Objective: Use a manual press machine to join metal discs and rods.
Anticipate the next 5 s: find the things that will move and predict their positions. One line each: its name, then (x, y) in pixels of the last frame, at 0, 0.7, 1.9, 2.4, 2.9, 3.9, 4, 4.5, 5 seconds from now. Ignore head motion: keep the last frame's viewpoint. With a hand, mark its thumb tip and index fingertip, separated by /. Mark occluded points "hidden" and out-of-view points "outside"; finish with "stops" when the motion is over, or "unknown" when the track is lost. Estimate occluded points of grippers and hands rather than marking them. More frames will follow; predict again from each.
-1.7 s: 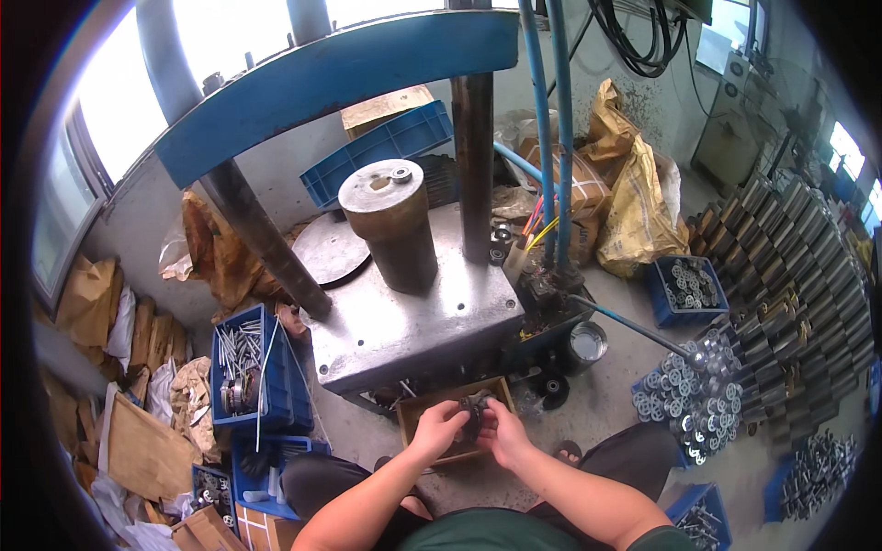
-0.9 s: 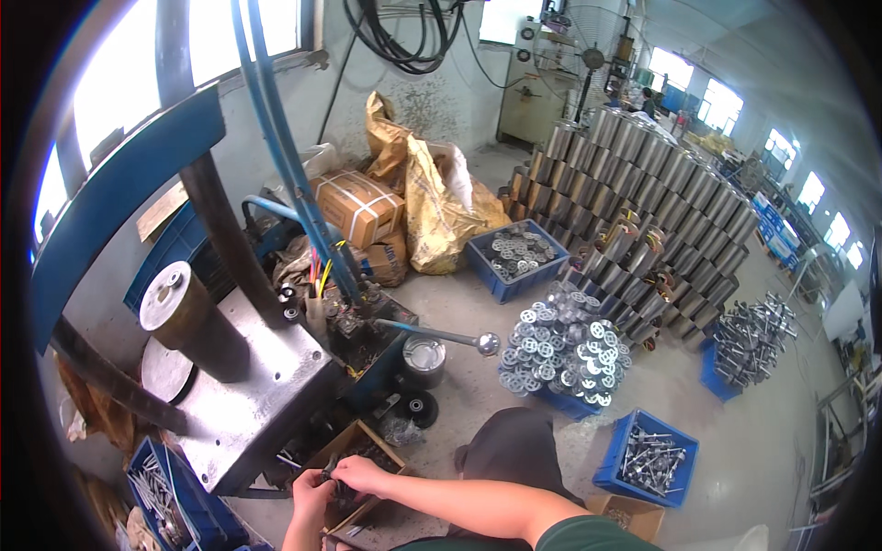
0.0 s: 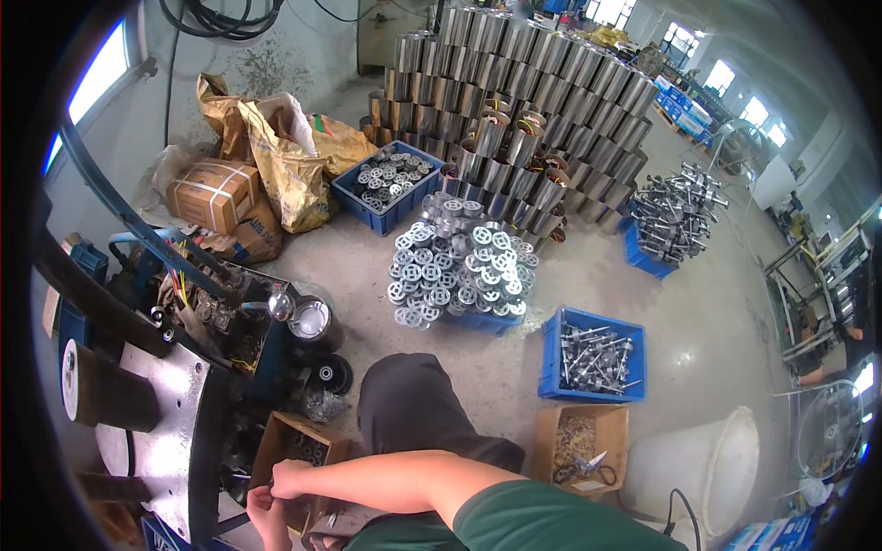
grey work glove with dark coating: (273, 492) (285, 483) (273, 484) (270, 487) (280, 483) (263, 481) (258, 468) (247, 486) (251, 496)
left hand: (278, 497)/(268, 490) (295, 499)/(293, 492) (274, 480)/(271, 474) (277, 476)/(276, 467) (267, 449)/(293, 448) (237, 452)/(269, 434) (223, 450)/(256, 432) (208, 464)/(233, 445) (211, 466)/(243, 454)
right hand: (282, 489)/(288, 488) (297, 478)/(300, 475) (291, 489)/(291, 486) (294, 512)/(296, 509) (309, 504)/(315, 498) (317, 495)/(316, 486) (315, 465)/(303, 461) (269, 437)/(281, 444) (293, 439)/(290, 437)

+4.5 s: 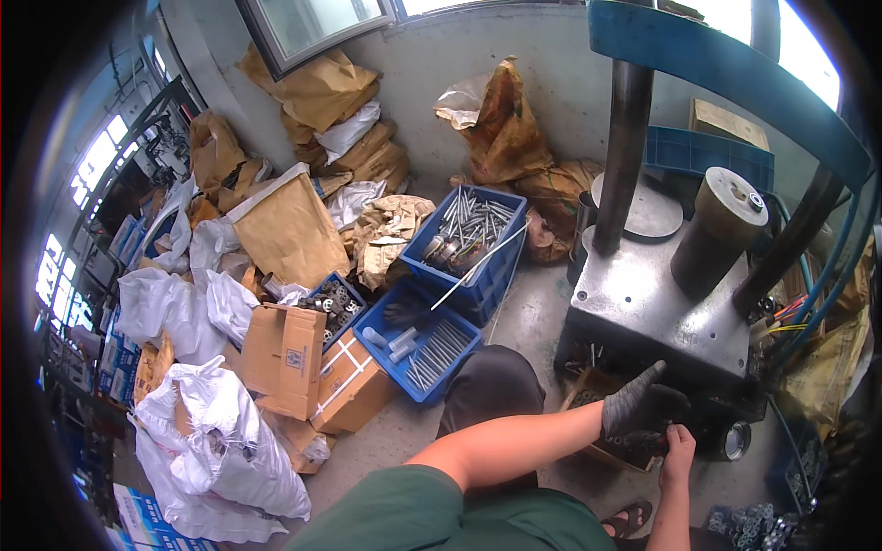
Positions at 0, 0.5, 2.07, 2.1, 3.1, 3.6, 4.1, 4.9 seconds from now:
grey work glove with dark coating: (638, 402) (629, 405) (605, 406) (609, 406) (593, 407) (601, 404) (630, 407) (617, 404)
left hand: (660, 361)/(684, 401) (658, 365)/(677, 412) (612, 411)/(619, 396) (612, 413)/(618, 398) (590, 414)/(587, 409) (591, 419)/(589, 417) (639, 411)/(636, 413) (636, 350)/(643, 362)
right hand: (671, 425)/(663, 434) (658, 439)/(658, 435) (611, 436)/(610, 433) (613, 434)/(613, 432) (593, 443)/(593, 441) (607, 436)/(609, 435) (641, 423)/(639, 421) (622, 429)/(625, 437)

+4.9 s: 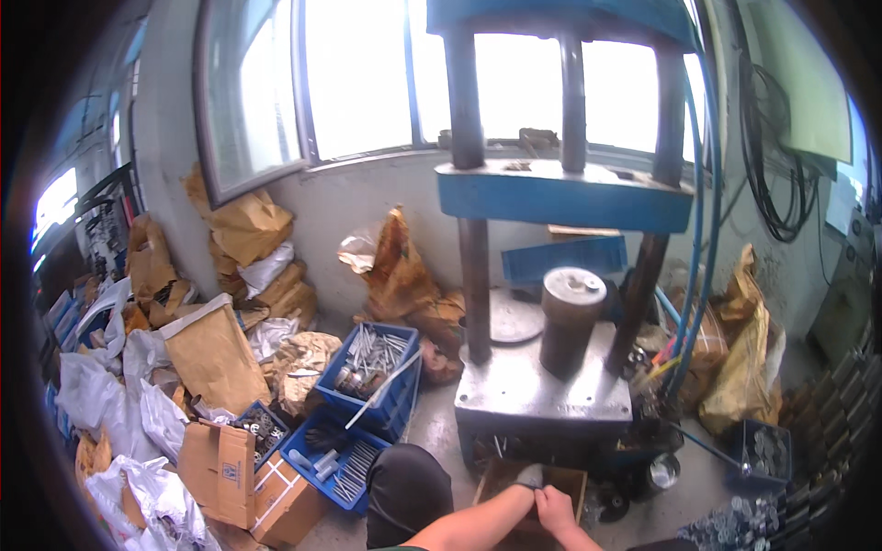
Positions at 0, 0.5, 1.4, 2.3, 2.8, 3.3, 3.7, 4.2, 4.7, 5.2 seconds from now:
grey work glove with dark coating: (529, 477) (519, 476) (558, 498) hidden hidden hidden hidden hidden hidden hidden
grey work glove with dark coating: hidden hidden hidden (567, 492) (567, 491) (562, 487) (554, 498) (558, 474) (555, 476) (571, 473)
left hand: (536, 430)/(546, 439) (541, 456)/(541, 463) (587, 502)/(603, 459) (571, 483)/(568, 483) (566, 488)/(566, 487) (556, 487)/(556, 484) (553, 493)/(550, 489) (550, 493)/(548, 486) (556, 498)/(564, 483) (543, 503)/(549, 498)
right hand: (537, 493)/(544, 499) (512, 513)/(518, 515) (565, 477)/(546, 479) (576, 484)/(582, 465) (574, 488)/(582, 463) (569, 500)/(565, 491) (551, 519)/(551, 516) (573, 471)/(561, 469) (557, 469)/(544, 474) (557, 459)/(549, 451)

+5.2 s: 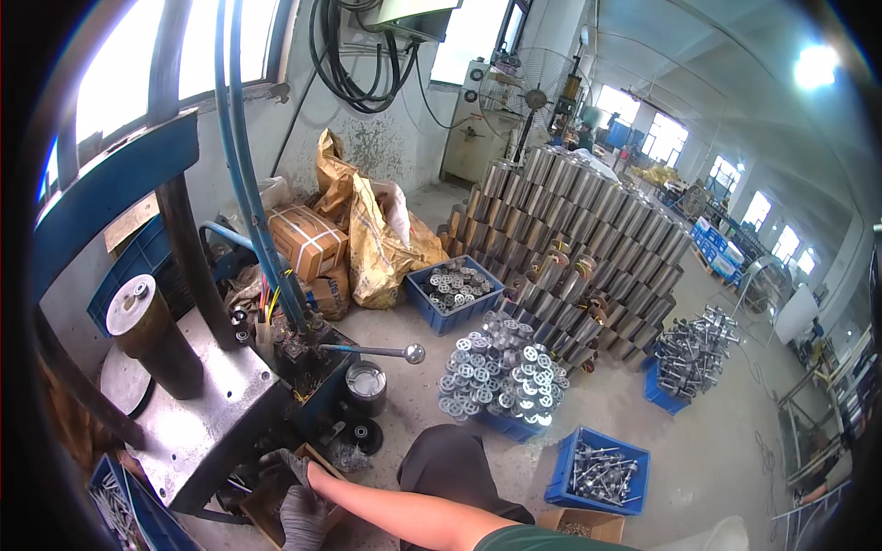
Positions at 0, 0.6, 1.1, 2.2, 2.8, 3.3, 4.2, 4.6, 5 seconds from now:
grey work glove with dark coating: (294, 464) (296, 483) (305, 505) (309, 489) (312, 495) (307, 495) (309, 465) (311, 469) (294, 471)
left hand: (311, 505)/(308, 497) (344, 513)/(333, 500) (303, 504)/(292, 498) (311, 500)/(310, 488) (310, 509)/(309, 500) (312, 502)/(306, 493) (307, 482)/(303, 488) (327, 495)/(323, 491) (297, 489)/(287, 481)
right hand: (271, 468)/(258, 468) (275, 471)/(272, 479) (294, 507)/(298, 506) (224, 469)/(228, 476) (267, 496)/(265, 511) (286, 506)/(284, 492) (285, 460)/(292, 454) (284, 452)/(292, 461) (277, 476)/(280, 478)

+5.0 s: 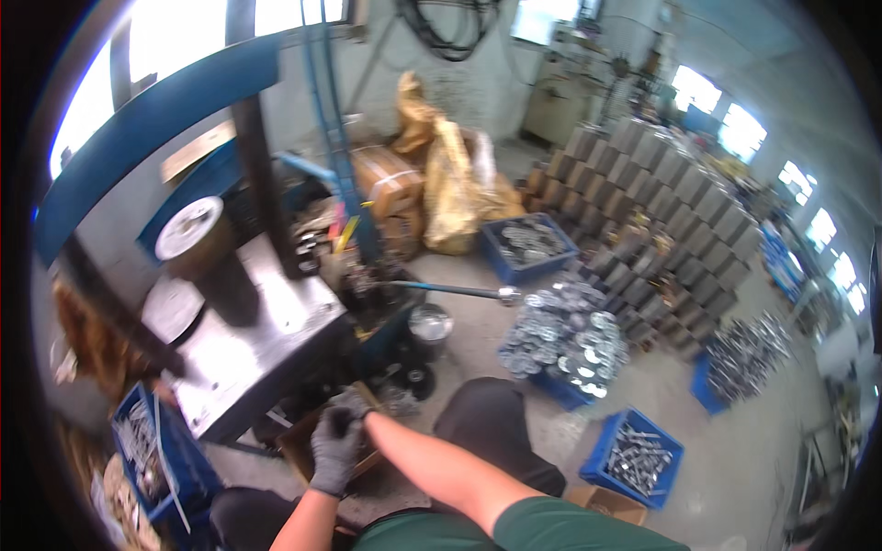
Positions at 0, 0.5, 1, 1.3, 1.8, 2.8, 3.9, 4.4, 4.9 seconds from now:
grey work glove with dark coating: (351, 404) (364, 381) (357, 379) (360, 388) (371, 392) hidden hidden hidden hidden
left hand: (353, 424)/(345, 413) (359, 414)/(366, 413) (354, 415)/(353, 409) (372, 428)/(373, 440) (384, 461)/(379, 458) (351, 447)/(345, 426) (350, 446)/(350, 427) (339, 423)/(330, 400) (356, 428)/(342, 405)
right hand: (331, 406)/(333, 409) (341, 360)/(342, 356) (346, 345)/(338, 351) (341, 354)/(339, 355) (348, 361)/(346, 373) (372, 454)/(359, 445) (372, 469)/(355, 451) (356, 453)/(331, 435) (345, 343)/(309, 355)

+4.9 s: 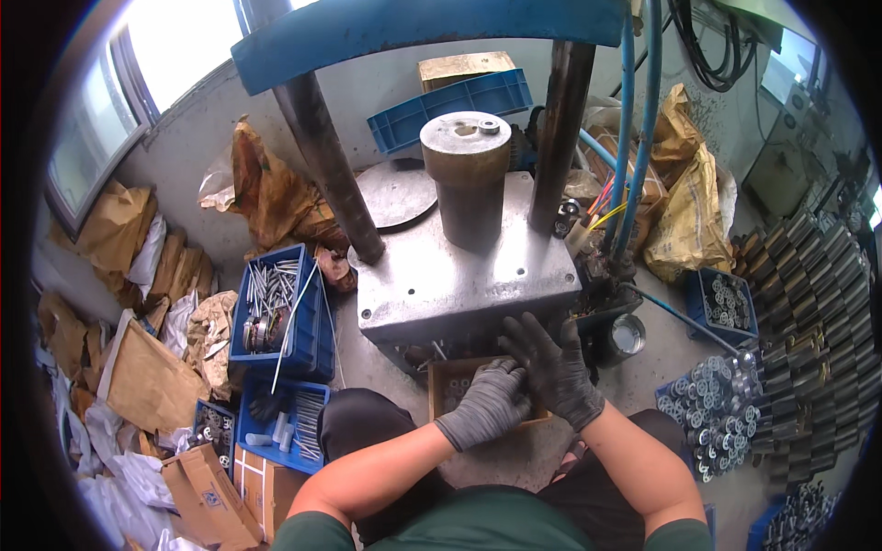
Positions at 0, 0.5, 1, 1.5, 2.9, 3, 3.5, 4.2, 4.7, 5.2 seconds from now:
left hand: (527, 399)/(526, 371) (514, 384)/(519, 356) (520, 395)/(536, 367) (532, 392)/(530, 372) (554, 396)/(543, 385) (558, 392)/(547, 383) (552, 395)/(550, 384) (512, 392)/(520, 371) (507, 404)/(510, 390) (528, 390)/(524, 344)
right hand: (575, 321)/(523, 312) (560, 321)/(519, 326) (535, 340)/(501, 333) (525, 357)/(526, 352) (539, 330)/(541, 313) (538, 325)/(543, 310) (554, 311)/(557, 300) (572, 306)/(525, 309) (556, 337)/(518, 324) (545, 343)/(520, 349)

